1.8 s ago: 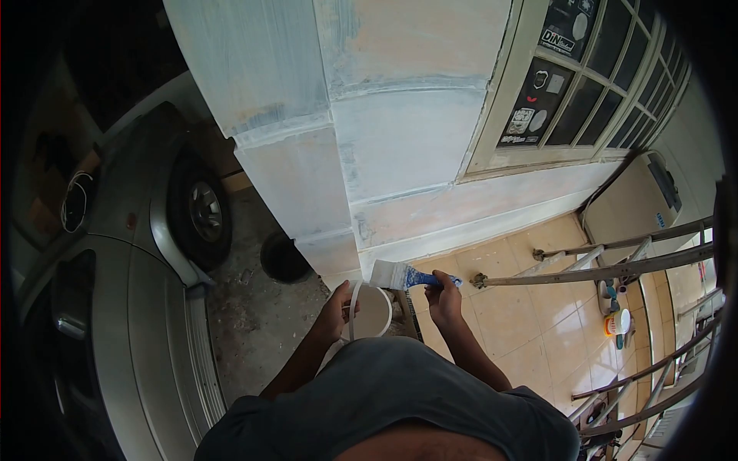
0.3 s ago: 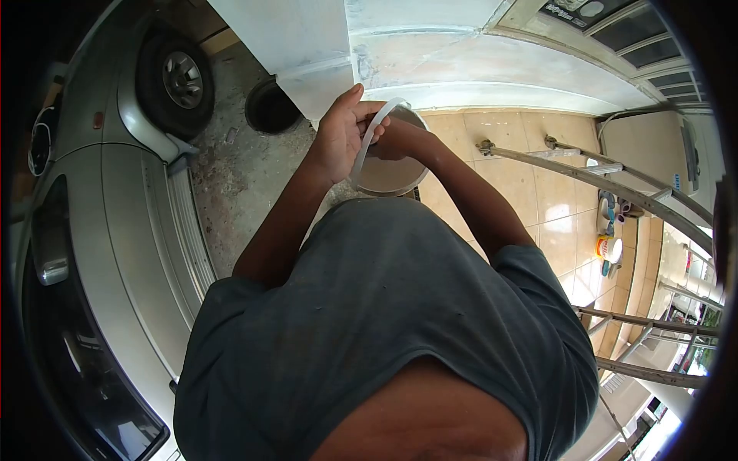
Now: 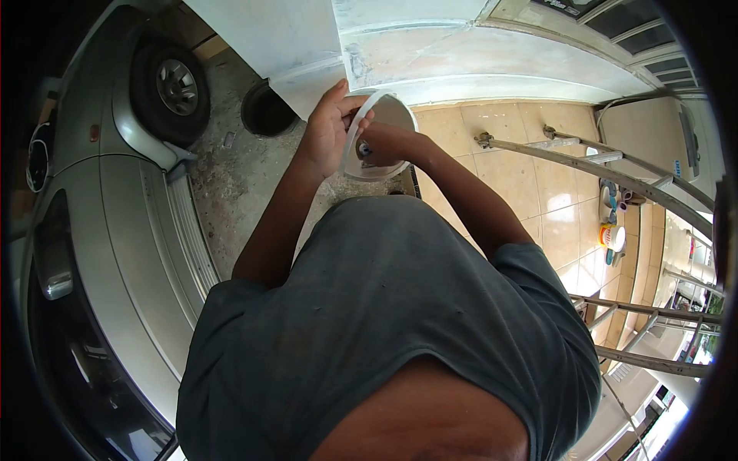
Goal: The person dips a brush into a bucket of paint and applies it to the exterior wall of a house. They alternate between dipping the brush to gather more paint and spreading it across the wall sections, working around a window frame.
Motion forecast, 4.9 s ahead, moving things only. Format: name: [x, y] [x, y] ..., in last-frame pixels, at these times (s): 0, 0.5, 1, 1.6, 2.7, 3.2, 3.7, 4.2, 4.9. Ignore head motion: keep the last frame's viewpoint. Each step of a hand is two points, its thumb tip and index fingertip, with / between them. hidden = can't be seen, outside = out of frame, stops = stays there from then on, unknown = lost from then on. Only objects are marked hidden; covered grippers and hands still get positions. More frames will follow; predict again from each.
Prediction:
blue-handled paintbrush: [363, 149] [363, 147] [363, 146] [416, 127] [426, 119] [419, 127] [416, 122] [430, 85] hidden
white plastic paint bucket: [378, 139] [380, 142] [377, 156] [353, 125] [355, 130] [355, 127] [359, 131] [359, 133] [331, 171]
left hand: [334, 82]/[377, 102] [336, 84]/[383, 107] [330, 89]/[373, 110] [289, 87]/[347, 94] [277, 85]/[347, 90] [277, 86]/[346, 93] [280, 85]/[345, 92] [261, 84]/[335, 85] [245, 138]/[307, 134]
right hand: [369, 157]/[366, 147] [361, 141]/[353, 140] [366, 150]/[363, 145] [448, 117]/[441, 119] [461, 110]/[453, 113] [453, 115]/[447, 115] [449, 110]/[444, 112] [473, 81]/[465, 80] unknown

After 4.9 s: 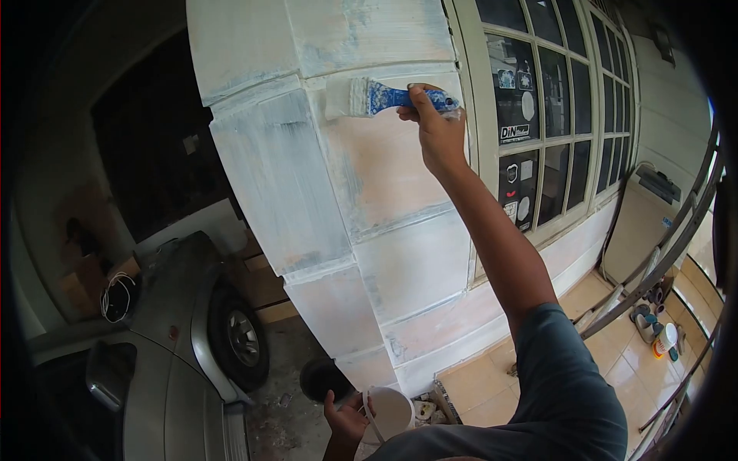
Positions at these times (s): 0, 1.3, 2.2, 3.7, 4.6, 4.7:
blue-handled paintbrush: [386, 98] [380, 110] [492, 90] hidden [391, 403] [392, 400]
white plastic paint bucket: [384, 415] [387, 416] [393, 414] [400, 395] stops
left hand: [328, 392]/[367, 394] [331, 396]/[370, 397] [333, 395]/[372, 398] [340, 376]/[383, 373] stops
right hand: [414, 88]/[410, 90] [388, 109]/[391, 105] [504, 85]/[501, 86] [400, 404]/[398, 404] stops

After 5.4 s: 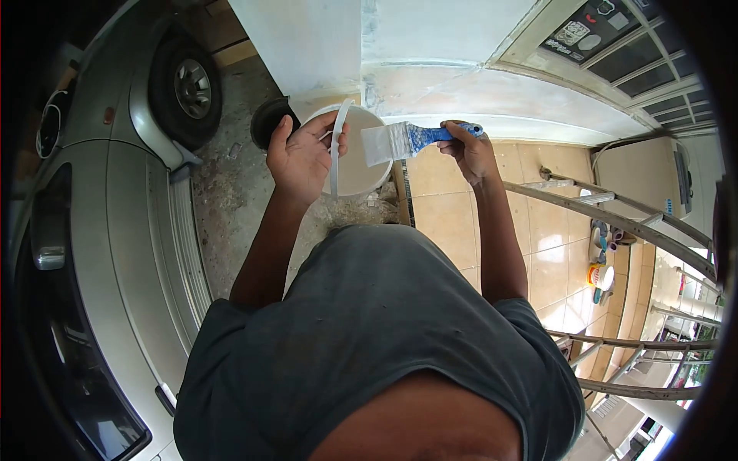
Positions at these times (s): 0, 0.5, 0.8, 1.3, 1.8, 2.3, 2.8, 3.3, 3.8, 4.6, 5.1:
blue-handled paintbrush: [420, 137] [479, 26] hidden hidden hidden hidden hidden hidden hidden hidden [405, 141]
white plastic paint bucket: [349, 150] [367, 145] [360, 166] [341, 188] [345, 182] [349, 179] [344, 184] [356, 178] [367, 184] [342, 182] [353, 168]
left hand: [277, 116]/[344, 113] [274, 118]/[342, 107] [271, 139]/[335, 130] [258, 163]/[317, 150] [256, 161]/[316, 147] [264, 160]/[320, 149] [266, 161]/[322, 150] [267, 159]/[324, 148] [280, 156]/[337, 150] [266, 159]/[320, 149] [270, 144]/[332, 135]
right hand: [451, 125]/[443, 124] [532, 35]/[518, 30] unknown

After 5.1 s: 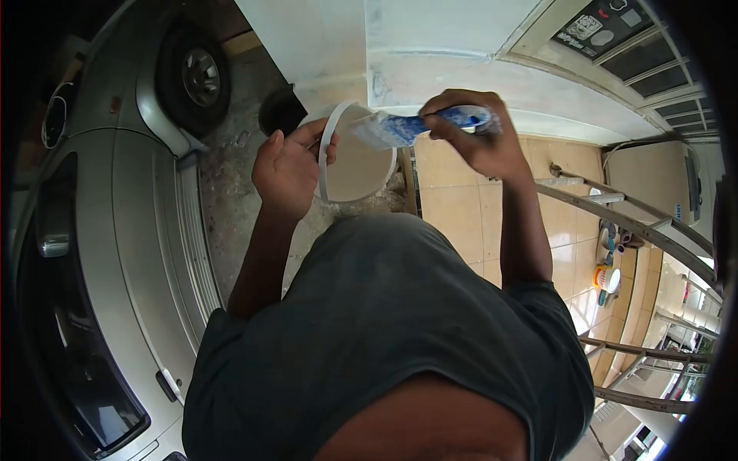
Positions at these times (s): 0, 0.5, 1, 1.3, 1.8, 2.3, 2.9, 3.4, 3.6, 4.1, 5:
blue-handled paintbrush: [406, 127] [362, 165] [372, 142] [406, 122] [433, 109] hidden hidden hidden hidden hidden hidden
white plastic paint bucket: [353, 154] [374, 164] [360, 141] [354, 146] [356, 129] [362, 154] [348, 167] [348, 170] [353, 172] [357, 165] [371, 167]
left hand: [267, 129]/[333, 121] [288, 121]/[366, 120] [280, 110]/[356, 109] [275, 105]/[347, 103] [257, 104]/[339, 92] [255, 127]/[336, 117] [244, 153]/[316, 135] [249, 154]/[318, 135] [254, 153]/[325, 137] [255, 147]/[326, 135] [271, 142]/[341, 136]
right hand: [430, 121]/[425, 113] [365, 169]/[366, 164] [373, 149]/[374, 146] [432, 109]/[427, 108] [476, 99]/[465, 99] unknown

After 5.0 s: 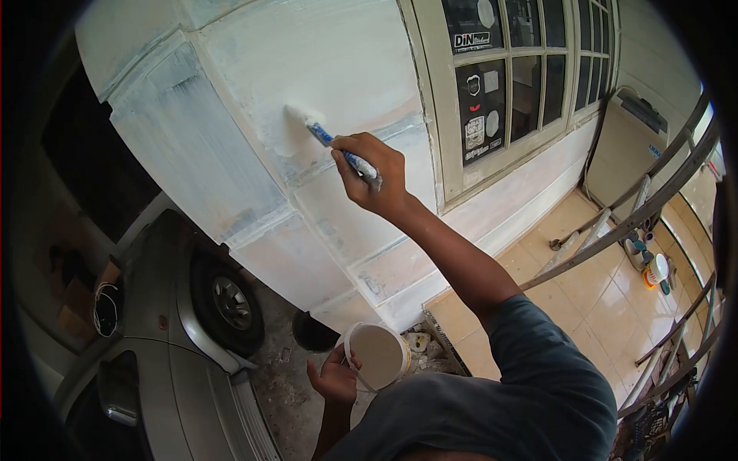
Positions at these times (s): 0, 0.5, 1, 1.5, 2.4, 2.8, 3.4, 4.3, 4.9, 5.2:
blue-handled paintbrush: [325, 138] [431, 116] [367, 149] [320, 181] [343, 157] [316, 110] [296, 100] [459, 95] [366, 131] [466, 103]
white plastic paint bucket: [375, 356] [368, 358] [364, 360] [368, 363] [364, 367] [354, 365] [354, 363] [365, 362] [363, 363] [354, 366]
left hand: [304, 359]/[349, 344] [299, 364]/[341, 347] [297, 366]/[339, 349] [300, 366]/[342, 349] [296, 371]/[339, 351] [289, 375]/[328, 353] [284, 371]/[325, 350] [292, 363]/[336, 345] [289, 371]/[330, 350] [292, 369]/[332, 351]
right hand: [342, 149]/[342, 142] [444, 123]/[445, 120] [376, 164]/[378, 157] [334, 186]/[332, 182] [355, 159]/[354, 156] [329, 108]/[330, 106] [319, 94]/[317, 95] [471, 106]/[471, 104] [384, 132]/[384, 129] [481, 109]/[480, 106]

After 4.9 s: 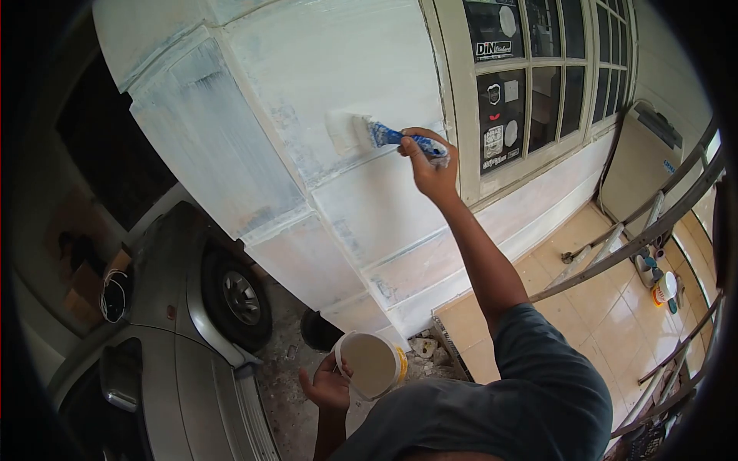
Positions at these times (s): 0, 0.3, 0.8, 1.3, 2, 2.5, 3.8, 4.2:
blue-handled paintbrush: [387, 136] [487, 113] [353, 179] [477, 124] [359, 194] [361, 134] [334, 97] [395, 64]
right hand: [406, 138]/[405, 135] [501, 119]/[501, 116] [373, 181]/[372, 178] [492, 130]/[490, 128] [377, 203]/[377, 196] [384, 131]/[383, 127] [362, 92]/[359, 92] [419, 62]/[418, 62]

